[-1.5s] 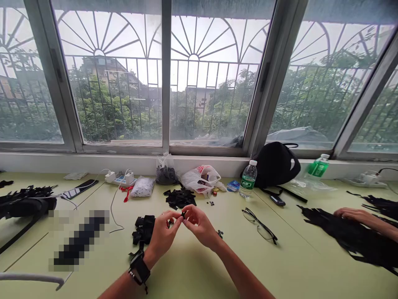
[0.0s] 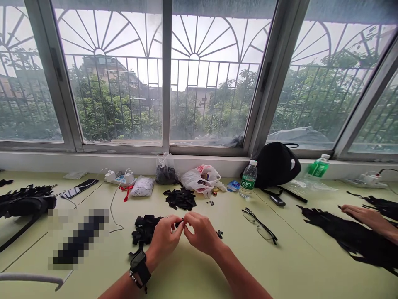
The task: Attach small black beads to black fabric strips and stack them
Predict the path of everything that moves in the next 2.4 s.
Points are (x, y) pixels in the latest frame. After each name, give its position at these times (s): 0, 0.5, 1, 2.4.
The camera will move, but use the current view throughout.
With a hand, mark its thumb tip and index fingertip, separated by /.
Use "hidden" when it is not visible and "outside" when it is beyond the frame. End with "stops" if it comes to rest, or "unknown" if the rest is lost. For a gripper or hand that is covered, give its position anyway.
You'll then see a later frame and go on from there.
left hand: (184, 223)/(187, 227) (181, 228)/(180, 237) (181, 230)/(179, 239) (181, 220)/(176, 235)
right hand: (187, 225)/(188, 229) (185, 230)/(186, 232) (184, 232)/(184, 234) (185, 226)/(184, 231)

